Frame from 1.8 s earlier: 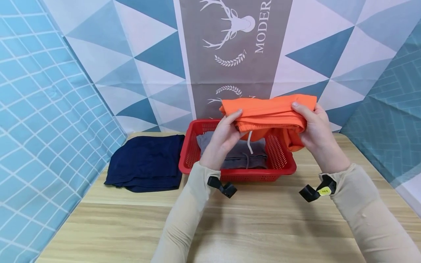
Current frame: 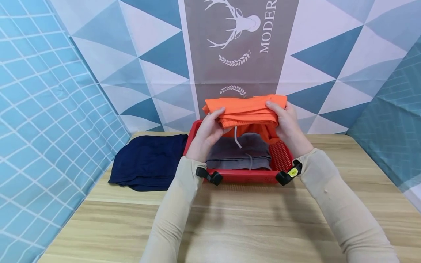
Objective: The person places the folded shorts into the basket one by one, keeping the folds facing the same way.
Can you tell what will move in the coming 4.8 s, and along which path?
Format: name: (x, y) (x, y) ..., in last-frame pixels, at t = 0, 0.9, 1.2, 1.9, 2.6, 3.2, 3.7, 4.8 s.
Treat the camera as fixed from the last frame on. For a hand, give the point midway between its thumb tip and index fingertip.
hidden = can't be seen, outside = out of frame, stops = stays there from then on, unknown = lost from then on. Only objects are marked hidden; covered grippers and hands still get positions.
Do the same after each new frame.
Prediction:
orange folded shorts: (247, 113) (244, 118) (244, 121) (244, 130) (242, 143) (241, 147) stops
left hand: (220, 104) (221, 110) (221, 114) (221, 123) (222, 137) (220, 146) (213, 144) (223, 151)
right hand: (266, 98) (263, 105) (263, 109) (263, 120) (261, 135) (256, 143) (263, 143) (252, 151)

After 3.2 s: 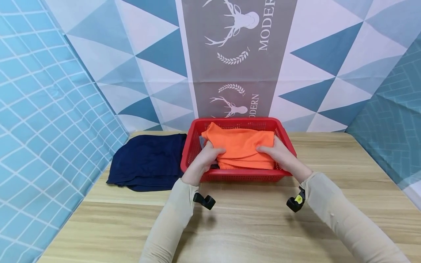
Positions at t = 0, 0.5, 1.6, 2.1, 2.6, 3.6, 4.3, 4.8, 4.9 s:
left hand: (219, 145) (212, 143) (222, 150) (222, 151) (219, 150) (208, 148) (187, 147) (174, 143) (171, 142)
right hand: (255, 142) (262, 142) (252, 150) (250, 150) (249, 145) (222, 149) (199, 156) (182, 168) (181, 169)

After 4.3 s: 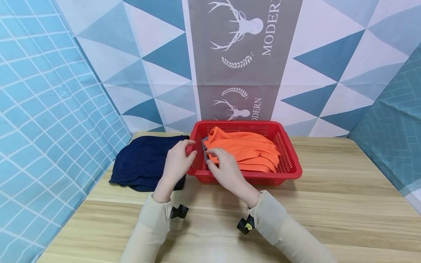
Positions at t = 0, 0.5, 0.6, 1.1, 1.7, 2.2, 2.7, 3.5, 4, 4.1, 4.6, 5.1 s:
left hand: (191, 147) (177, 143) (175, 143) (161, 141) (151, 147) (146, 150) (140, 152) (126, 157) (126, 161) (126, 162) (125, 162) (126, 166)
right hand: (202, 157) (186, 168) (184, 169) (174, 179) (172, 187) (173, 181) (171, 180) (169, 173) (169, 171) (169, 169) (167, 165) (170, 162)

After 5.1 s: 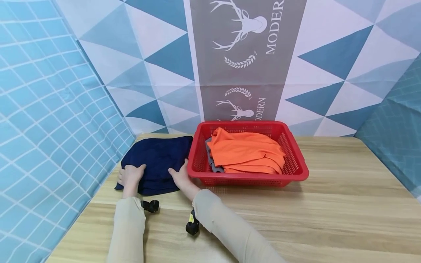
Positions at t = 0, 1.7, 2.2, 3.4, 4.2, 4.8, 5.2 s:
navy blue folded shorts: (157, 165) (160, 166) (159, 167) (153, 167) (150, 165) (149, 160) (150, 158)
left hand: (129, 168) (134, 161) (135, 160) (126, 150) (119, 145) (119, 140) (121, 139)
right hand: (174, 163) (178, 160) (176, 162) (168, 159) (165, 154) (165, 148) (166, 144)

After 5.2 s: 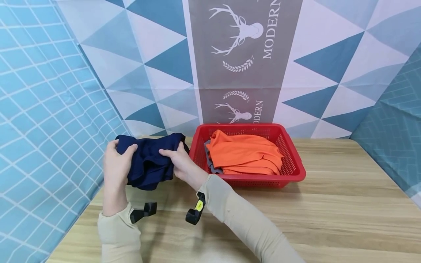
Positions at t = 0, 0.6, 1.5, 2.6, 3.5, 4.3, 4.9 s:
navy blue folded shorts: (150, 159) (153, 153) (158, 148) (173, 137) (203, 132) (226, 130) (239, 134)
left hand: (121, 141) (128, 137) (133, 130) (149, 121) (178, 118) (201, 117) (215, 125)
right hand: (166, 145) (168, 137) (171, 130) (186, 120) (217, 115) (244, 112) (257, 116)

